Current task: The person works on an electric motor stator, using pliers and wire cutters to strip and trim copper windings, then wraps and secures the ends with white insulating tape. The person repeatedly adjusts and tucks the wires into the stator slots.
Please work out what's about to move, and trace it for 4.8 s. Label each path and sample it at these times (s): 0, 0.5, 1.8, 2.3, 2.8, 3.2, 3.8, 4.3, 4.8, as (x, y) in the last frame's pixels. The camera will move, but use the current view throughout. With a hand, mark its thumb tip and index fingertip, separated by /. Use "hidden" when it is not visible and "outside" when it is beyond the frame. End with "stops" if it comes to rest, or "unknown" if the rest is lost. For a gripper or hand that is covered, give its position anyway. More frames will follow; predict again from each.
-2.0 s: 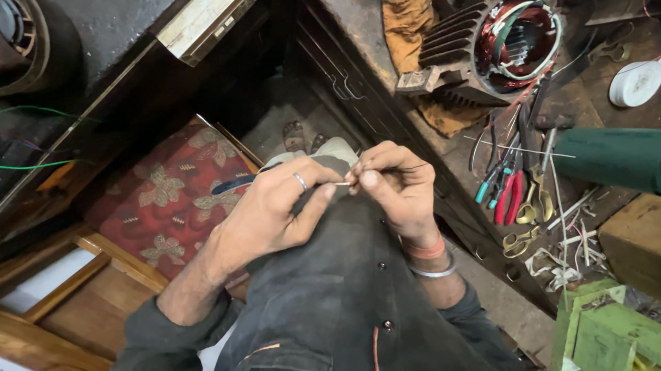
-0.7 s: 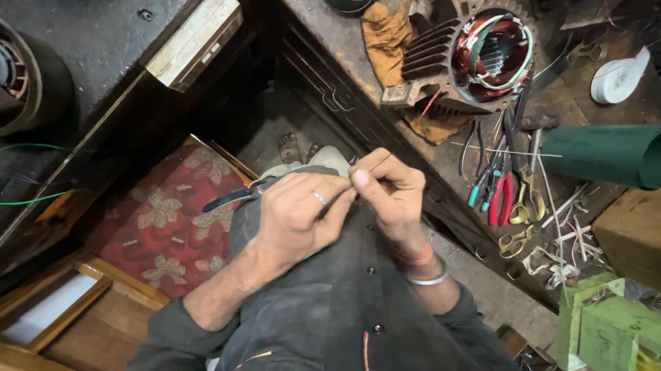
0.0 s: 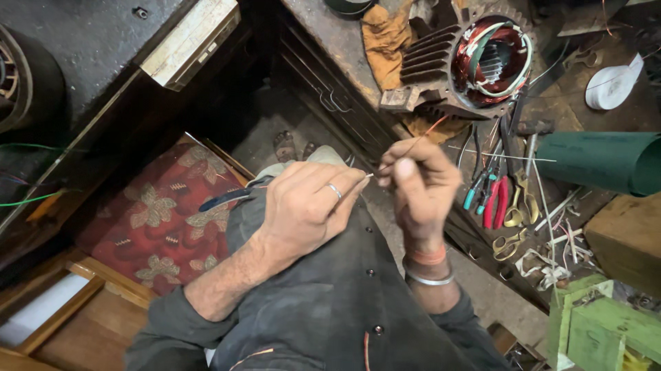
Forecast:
white insulating sleeve: (368, 176) (373, 169) (315, 210) (368, 150) (439, 111) (441, 106) (445, 109) stops
thin copper lead wire: (423, 135) (401, 139) (374, 150) (316, 194) (320, 210) (321, 202) (362, 178) (373, 153) (387, 167)
left hand: (359, 185)/(360, 177) (368, 181)/(365, 169) (265, 264)/(268, 244) (261, 276)/(258, 241) (245, 266)/(245, 268) (243, 267)/(239, 269) (236, 219)/(226, 206) (300, 175)/(293, 157) (425, 150)/(424, 127)
right hand: (402, 162)/(393, 163) (384, 180)/(373, 167) (293, 240)/(287, 233) (348, 179)/(338, 183) (365, 170)/(347, 178) (400, 137)/(377, 143) (383, 157)/(351, 156) (398, 163)/(388, 160) (413, 182)/(405, 177)

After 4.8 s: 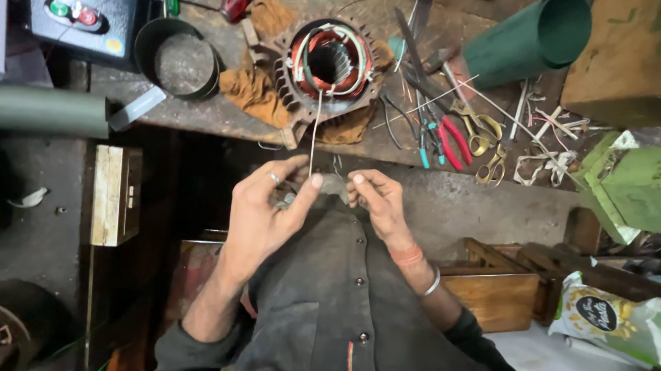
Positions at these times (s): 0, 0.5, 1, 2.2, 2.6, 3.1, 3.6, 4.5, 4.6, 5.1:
white insulating sleeve: (315, 132) (327, 131) (328, 156) (338, 127) (342, 129) (339, 114) (344, 109) (344, 125) (346, 129) (350, 139)
thin copper lead wire: (330, 180) (324, 195) (334, 200) (343, 158) (349, 164) hidden hidden hidden hidden (364, 183)
long wire with red sleeve: hidden (253, 167) (217, 126) (397, 187) (362, 175) (316, 159) (318, 154) (308, 163) (309, 164) (281, 158)
left hand: (316, 180)/(304, 159) (327, 124)/(322, 127) (322, 104)/(317, 109) (315, 105)/(326, 91) (321, 102)/(328, 89) (318, 106)/(328, 89) (318, 103)/(329, 86) (307, 100)/(327, 73) (310, 100)/(328, 77) (314, 113)/(334, 81)
right hand: (359, 179)/(352, 178) (323, 212)/(311, 210) (339, 224)/(337, 225) (343, 158)/(342, 154) (360, 160)/(352, 150) (346, 139)/(343, 128) (357, 129)/(355, 127) (360, 163)/(352, 158) (363, 168)/(355, 163) (368, 186)/(363, 177)

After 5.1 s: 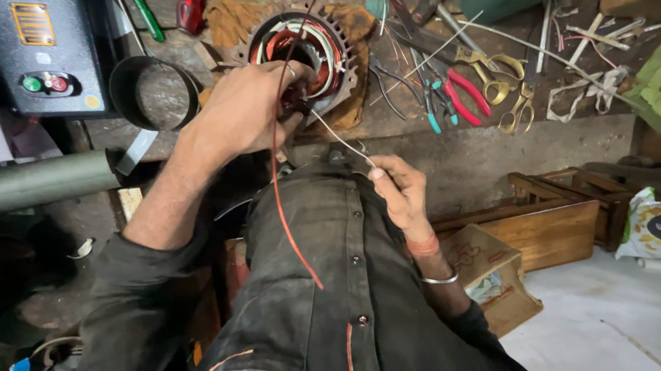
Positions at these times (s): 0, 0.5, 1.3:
white insulating sleeve: (340, 138) (340, 145) (332, 127)
thin copper lead wire: (373, 166) (364, 165) (370, 149)
long wire with red sleeve: (275, 175) (312, 163) (195, 140)
left hand: (297, 118)/(308, 78) (301, 132)/(320, 117) (284, 130)/(282, 119)
right hand: (376, 171)/(369, 161) (366, 174)/(364, 166) (422, 130)/(417, 124)

